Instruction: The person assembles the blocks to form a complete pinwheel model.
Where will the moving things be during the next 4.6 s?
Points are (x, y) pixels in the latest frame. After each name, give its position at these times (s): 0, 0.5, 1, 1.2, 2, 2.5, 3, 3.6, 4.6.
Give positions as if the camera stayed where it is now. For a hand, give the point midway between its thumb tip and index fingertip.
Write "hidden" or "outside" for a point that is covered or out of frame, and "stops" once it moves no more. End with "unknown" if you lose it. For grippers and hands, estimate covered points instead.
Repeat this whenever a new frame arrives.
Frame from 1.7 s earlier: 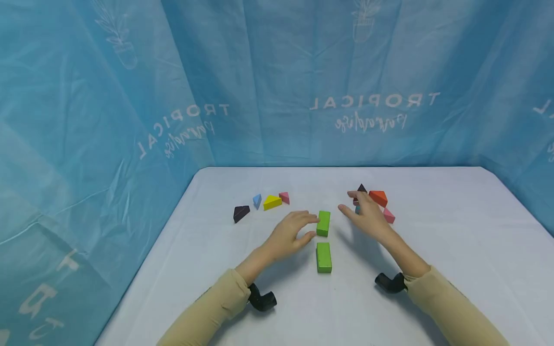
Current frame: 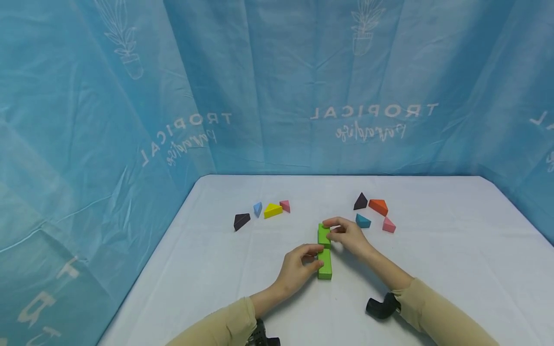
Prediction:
teal triangular block: (363, 221) (363, 221) (363, 221) (363, 221) (363, 221) (363, 221) (361, 221) (362, 221) (325, 212)
left hand: (318, 253) (318, 250) (319, 250) (318, 250) (318, 250) (319, 245) stops
right hand: (319, 229) (319, 231) (317, 231) (318, 231) (318, 231) (350, 209) (356, 215) (355, 218) (319, 210)

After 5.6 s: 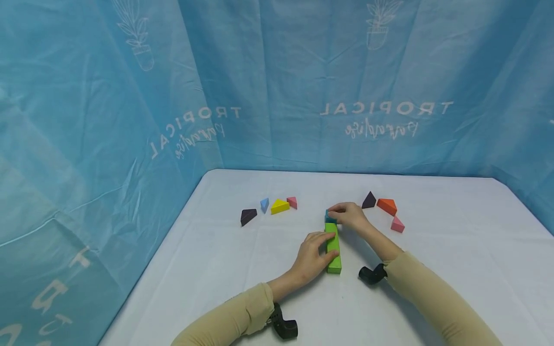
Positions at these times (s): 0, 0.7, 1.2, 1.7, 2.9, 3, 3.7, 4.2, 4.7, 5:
orange triangular block: (388, 206) (388, 206) (387, 205) (387, 204) (390, 205) (391, 204) (395, 198) (361, 199) (339, 213) (339, 214)
right hand: (322, 212) (322, 216) (355, 189) (381, 200) (389, 200) (390, 200) (386, 197) (354, 199) (333, 213) (332, 213)

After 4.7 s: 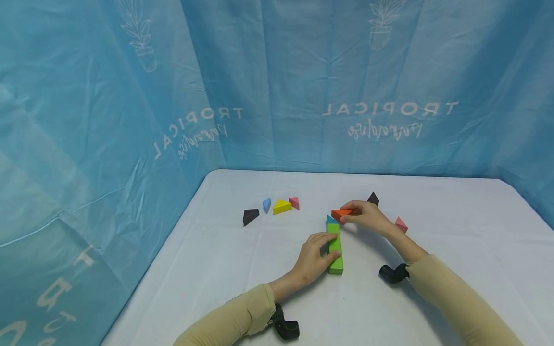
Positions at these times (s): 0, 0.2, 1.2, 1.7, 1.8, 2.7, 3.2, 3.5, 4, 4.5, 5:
right hand: (335, 214) (334, 214) (329, 215) (336, 207) (350, 200) (393, 212) (392, 215) stops

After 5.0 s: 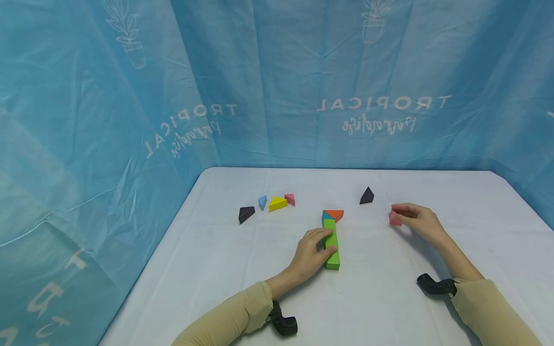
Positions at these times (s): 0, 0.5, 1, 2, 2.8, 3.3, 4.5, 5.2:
pink triangular block: (395, 218) (392, 217) (393, 219) (344, 194) (329, 205) stops
right hand: (385, 211) (385, 213) (389, 214) (340, 190) (323, 201) (323, 202) (365, 181) (361, 191)

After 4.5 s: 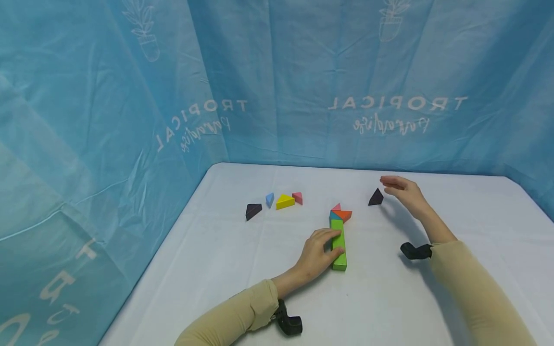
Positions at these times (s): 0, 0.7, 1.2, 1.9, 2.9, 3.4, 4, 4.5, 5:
dark brown trapezoid block: (376, 198) (375, 198) (364, 190) (332, 194) (333, 198) stops
right hand: (375, 182) (370, 192) (359, 184) (326, 188) (325, 191) (325, 195) (325, 197) (329, 187) (334, 215)

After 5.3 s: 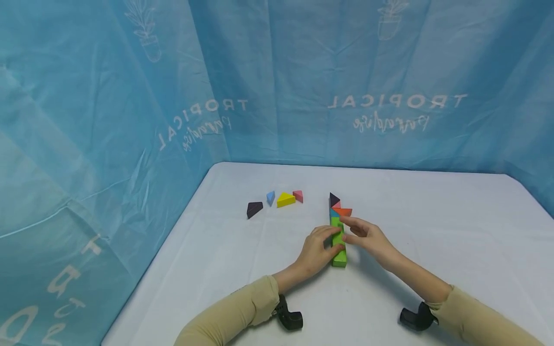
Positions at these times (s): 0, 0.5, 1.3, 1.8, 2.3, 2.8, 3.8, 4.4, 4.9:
pink triangular block: (299, 196) (299, 196) (299, 196) (299, 196) (299, 196) (299, 196) (300, 195) (304, 190) (315, 199)
left hand: (336, 235) (336, 235) (334, 231) (299, 184) (290, 184) (292, 190) (296, 193) (301, 187) (312, 197)

